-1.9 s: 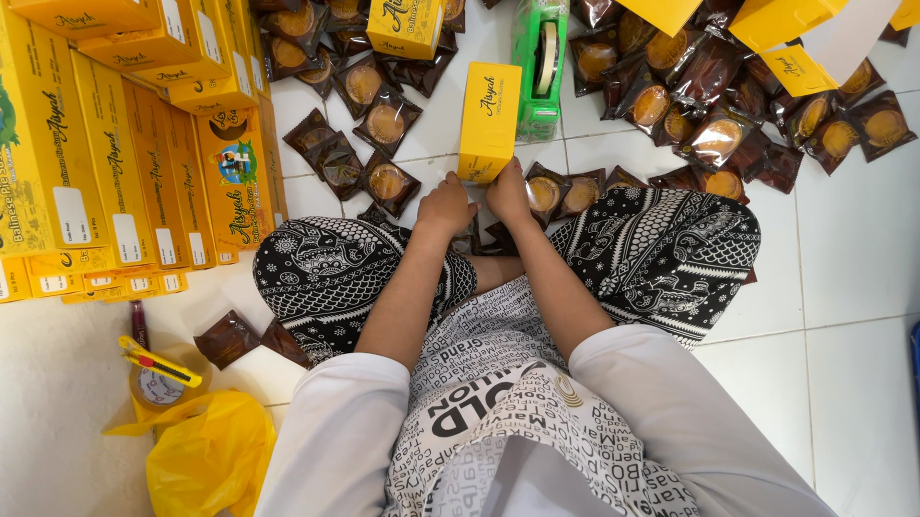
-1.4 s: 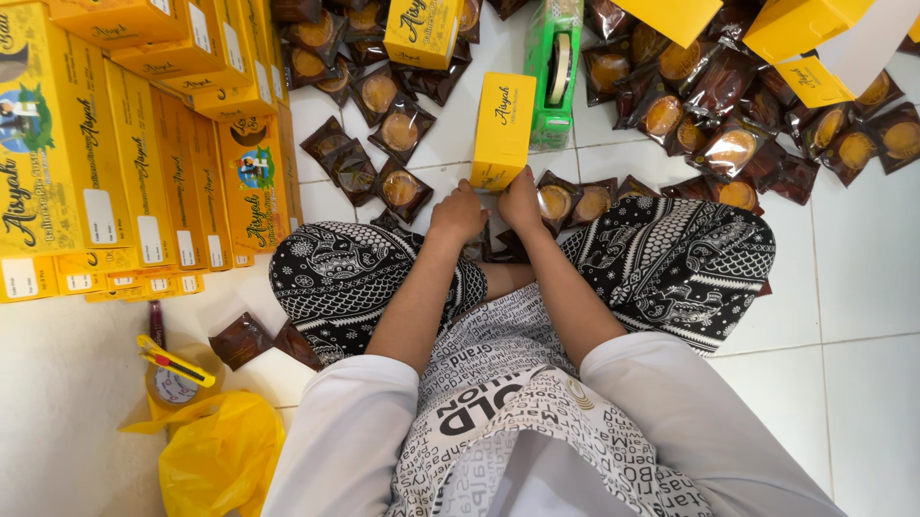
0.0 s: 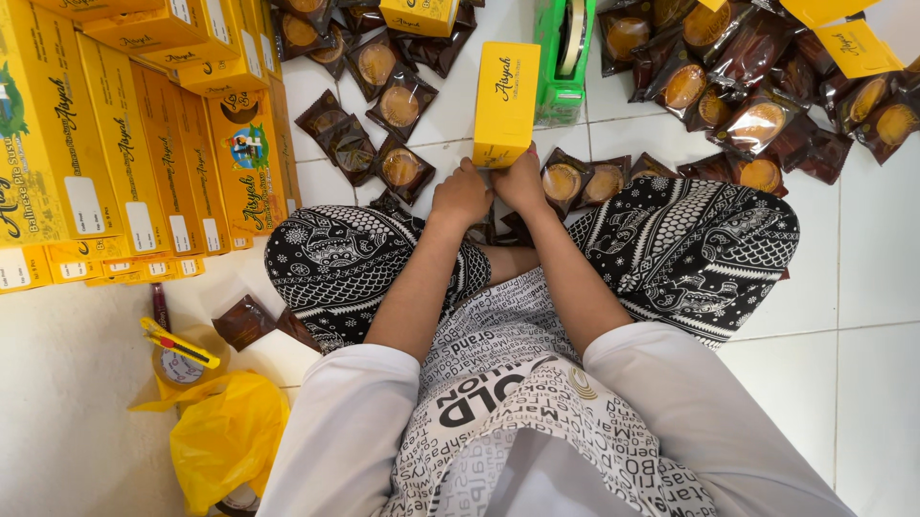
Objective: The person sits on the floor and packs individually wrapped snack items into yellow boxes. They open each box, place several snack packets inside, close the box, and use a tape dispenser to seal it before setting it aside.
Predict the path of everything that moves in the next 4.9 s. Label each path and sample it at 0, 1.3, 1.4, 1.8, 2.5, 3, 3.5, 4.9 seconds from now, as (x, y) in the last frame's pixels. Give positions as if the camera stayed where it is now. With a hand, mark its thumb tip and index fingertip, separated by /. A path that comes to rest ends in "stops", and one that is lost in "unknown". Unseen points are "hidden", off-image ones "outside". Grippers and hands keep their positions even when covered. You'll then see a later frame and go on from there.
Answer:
yellow snack box: (506, 103) (504, 106) (504, 107) (502, 105) (503, 106) (501, 103) (500, 107) (510, 83)
left hand: (489, 197)/(465, 169) (491, 200)/(465, 172) (491, 201)/(466, 172) (490, 201)/(466, 173) (489, 200)/(466, 174) (490, 198)/(466, 173) (490, 200)/(465, 173) (491, 191)/(478, 153)
right hand: (499, 178)/(506, 144) (504, 177)/(509, 148) (503, 177)/(508, 149) (504, 179)/(509, 153) (502, 179)/(510, 153) (501, 178)/(510, 151) (503, 177)/(511, 149) (481, 160)/(536, 113)

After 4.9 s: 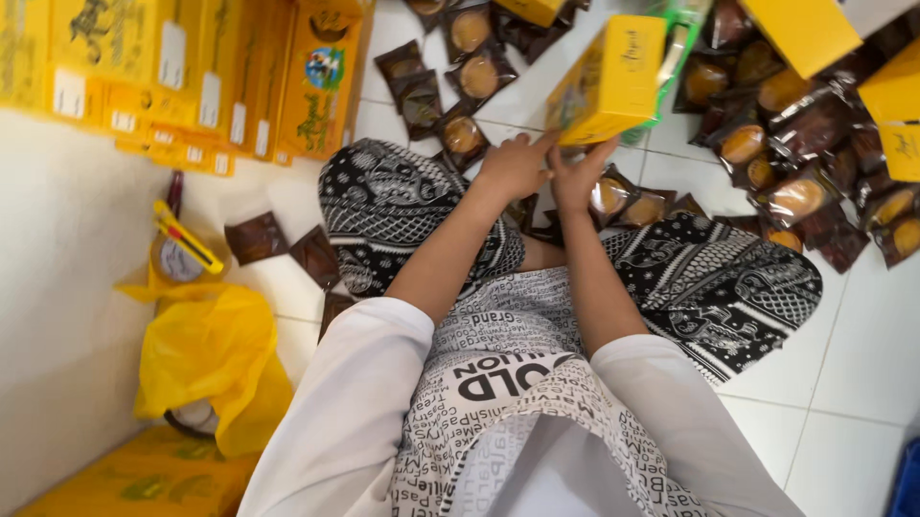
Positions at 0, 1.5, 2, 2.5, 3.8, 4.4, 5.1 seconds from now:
yellow snack box: (609, 82) (299, 91) (300, 57) stops
yellow snack box: (532, 9) (532, 9) outside outside (552, 125) (555, 123) (563, 92)
left hand: (555, 177)/(551, 139) (340, 60)/(326, 24) unknown
right hand: (551, 147)/(621, 118) (491, 158)/(490, 143) (576, 183)/(572, 152) (616, 117)/(612, 106) (652, 107)/(648, 111) (586, 126)/(601, 140) (614, 120)/(610, 121)

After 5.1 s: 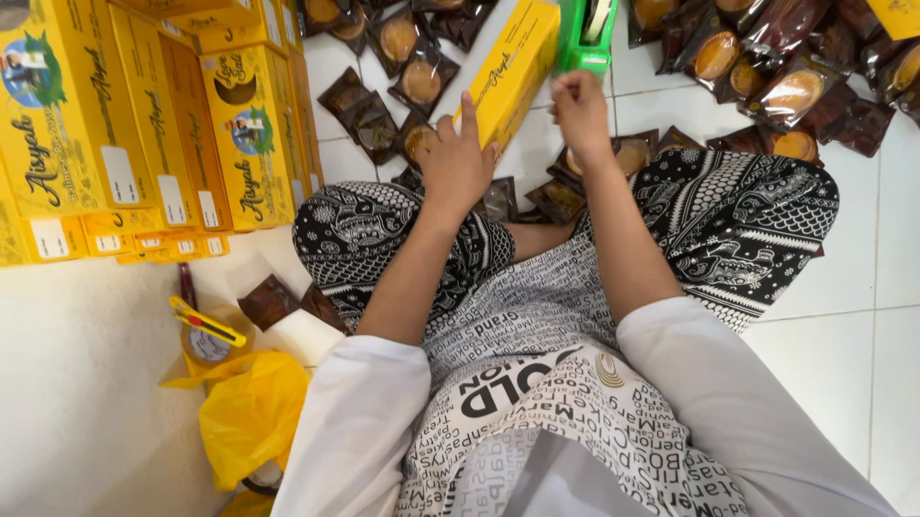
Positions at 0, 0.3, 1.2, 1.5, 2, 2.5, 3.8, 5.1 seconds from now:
yellow snack box: (503, 79) (501, 80) (515, 77) (516, 84) (525, 75) (510, 76) (513, 77) (224, 150)
left hand: (498, 151)/(464, 100) (498, 144)/(478, 100) (512, 122)/(509, 74) (517, 119)/(503, 110) (475, 132)/(407, 45) (526, 102)/(506, 64) (527, 181)/(510, 122) (270, 123)/(225, 80)
right hand: (559, 93)/(556, 95) (496, 121)/(517, 132) (592, 77)/(582, 80) (529, 106)/(560, 80) (634, 67)/(648, 34) (598, 53)/(595, 57) (536, 120)/(519, 93) (480, 148)/(475, 139)

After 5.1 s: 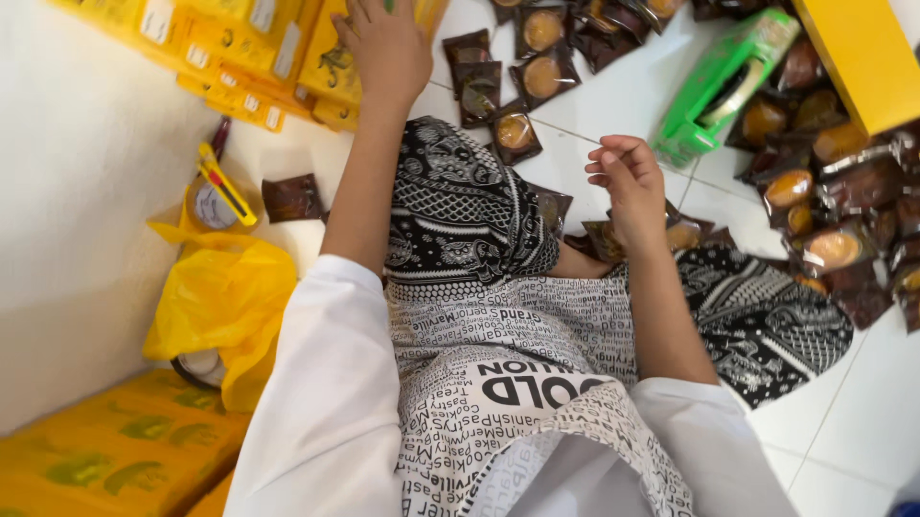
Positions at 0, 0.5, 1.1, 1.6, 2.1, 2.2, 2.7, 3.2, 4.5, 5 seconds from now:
yellow snack box: (367, 43) (365, 12) stops
yellow snack box: hidden hidden hidden hidden (683, 4) (695, 62) (644, 123) (607, 143) (602, 136) (618, 132)
left hand: (423, 42)/outside (603, 220)/(610, 202) (619, 167)/(633, 136) unknown
right hand: (606, 163)/(605, 153) (619, 209)/(617, 189) (665, 160)/(677, 131) (643, 170)/(644, 149) (678, 146)/(676, 140) (727, 123)/(692, 114) (702, 126)/(759, 114) unknown

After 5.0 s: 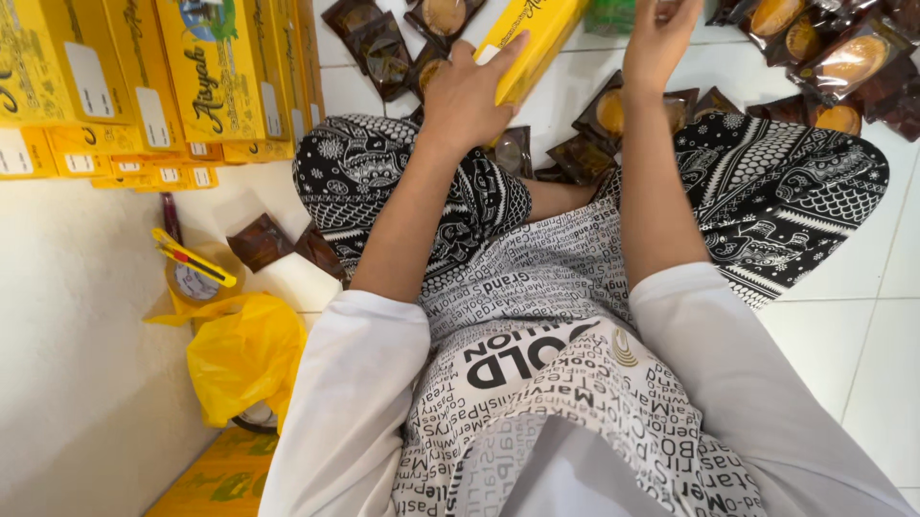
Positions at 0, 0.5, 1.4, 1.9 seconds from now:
yellow snack box: (529, 43) (540, 23) (576, 25) (571, 7)
left hand: (518, 107)/(520, 38) (540, 56)/(552, 5) (561, 52)/outside (560, 42)/(577, 0)
right hand: outside/(650, 5) (637, 25)/(634, 36) outside/(712, 10) (635, 33)/(627, 39)

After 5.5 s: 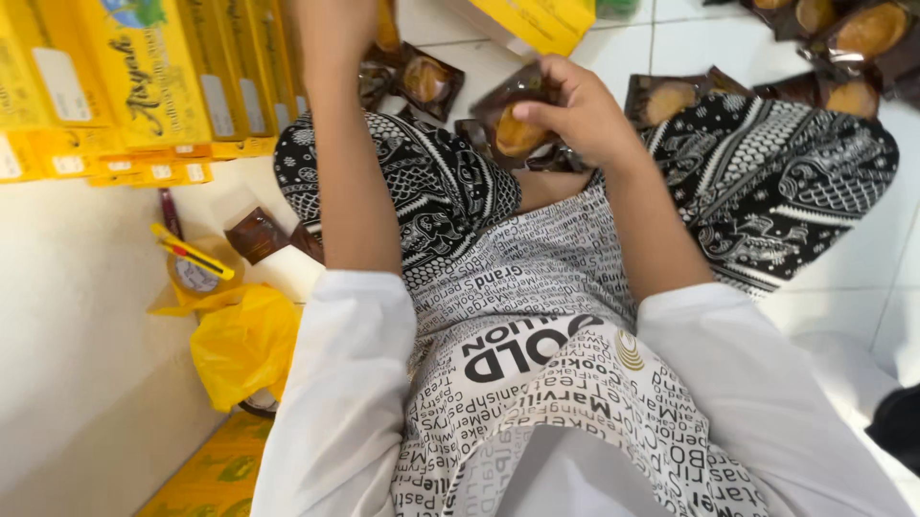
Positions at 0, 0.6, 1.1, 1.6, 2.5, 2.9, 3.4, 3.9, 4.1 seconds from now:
yellow snack box: (529, 22) (529, 22) (529, 22) (529, 22) outside outside outside (523, 31) (471, 7)
brown wrapped snack packets: (517, 118) (555, 55) (569, 30) (560, 46) (585, 23) outside (482, 4) (471, 51) (477, 27)
left hand: outside/(351, 3) outside (576, 50)/outside (560, 45)/(539, 31) (462, 30)/outside outside outside (425, 22)/(420, 7) (367, 35)/(374, 17)
right hand: (520, 117)/(528, 99) (568, 47)/(577, 20) (591, 58)/(610, 10) (566, 63)/(576, 29) (599, 31)/outside outside outside (472, 44)/(477, 25) (482, 24)/outside

